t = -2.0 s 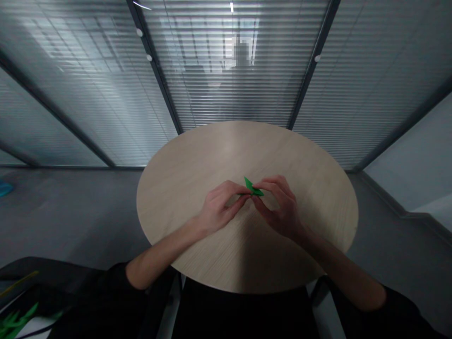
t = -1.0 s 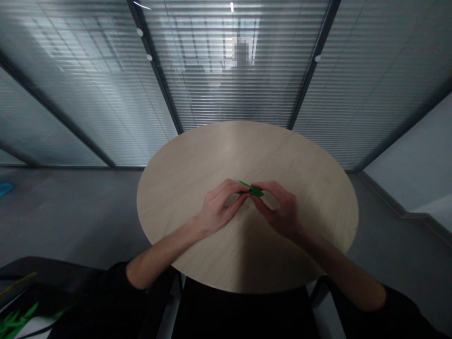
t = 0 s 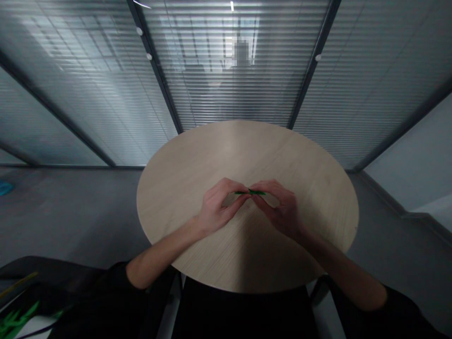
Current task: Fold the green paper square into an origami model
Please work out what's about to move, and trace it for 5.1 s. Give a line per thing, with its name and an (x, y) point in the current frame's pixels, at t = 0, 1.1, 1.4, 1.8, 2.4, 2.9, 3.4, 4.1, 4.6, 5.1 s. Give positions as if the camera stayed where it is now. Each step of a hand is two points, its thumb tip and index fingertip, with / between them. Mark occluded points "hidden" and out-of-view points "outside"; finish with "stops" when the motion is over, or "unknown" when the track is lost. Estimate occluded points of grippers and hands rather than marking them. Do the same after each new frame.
left hand: (248, 197)/(249, 192) (244, 193)/(244, 190) (244, 193)/(242, 188) (243, 191)/(241, 189) (244, 192)/(238, 187) (244, 192)/(239, 187) (248, 195)/(247, 182) (243, 187)/(246, 179) (248, 194)/(243, 177) (244, 193)/(249, 188)
right hand: (254, 195)/(250, 192) (257, 193)/(253, 192) (258, 191)/(254, 191) (257, 192)/(253, 192) (256, 192)/(255, 193) (258, 190)/(255, 193) (257, 190)/(253, 192) (258, 187)/(256, 178) (260, 186)/(259, 175) (258, 187)/(254, 178)

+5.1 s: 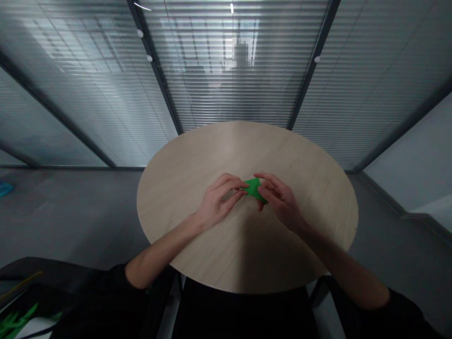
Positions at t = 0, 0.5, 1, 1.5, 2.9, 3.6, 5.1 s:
folded green paper: (254, 187) (251, 189) (250, 193) (252, 188) (258, 193) stops
right hand: (258, 187)/(254, 178) (252, 195)/(250, 186) (253, 193)/(251, 189) (256, 191)/(253, 183) (256, 193)/(257, 194) (257, 191)/(260, 195) (257, 191)/(262, 196)

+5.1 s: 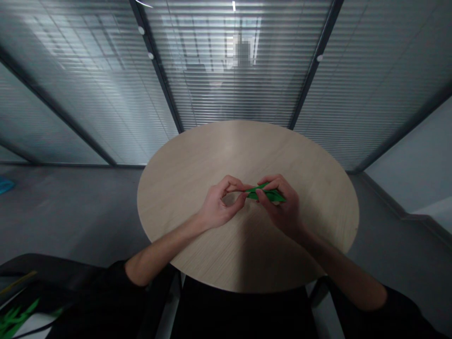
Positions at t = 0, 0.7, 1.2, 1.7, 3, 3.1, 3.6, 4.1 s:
left hand: (246, 195)/(243, 192) (249, 197)/(243, 190) (250, 193)/(242, 190) (250, 194)/(244, 191) (251, 195)/(254, 192) (251, 195)/(253, 192) stops

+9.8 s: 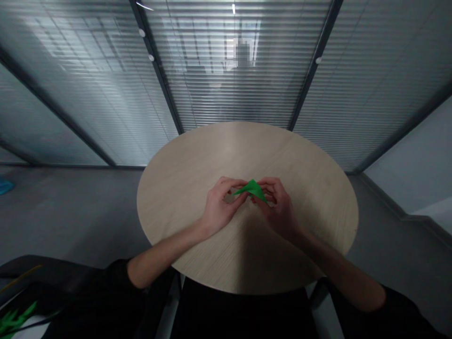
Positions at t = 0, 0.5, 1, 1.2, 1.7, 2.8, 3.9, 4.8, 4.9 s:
folded green paper: (254, 188) (253, 188) (257, 184) (255, 185) (248, 193) (237, 198) (236, 194) stops
left hand: (246, 192)/(248, 185) (248, 192)/(246, 184) (248, 192)/(246, 182) (248, 193)/(248, 184) (249, 198)/(251, 190) (252, 199)/(248, 195) (251, 195)/(244, 193) stops
right hand: (251, 195)/(258, 185) (252, 195)/(258, 185) (259, 187)/(264, 182) (259, 185)/(264, 183) (252, 193)/(257, 189) (254, 195)/(255, 195) stops

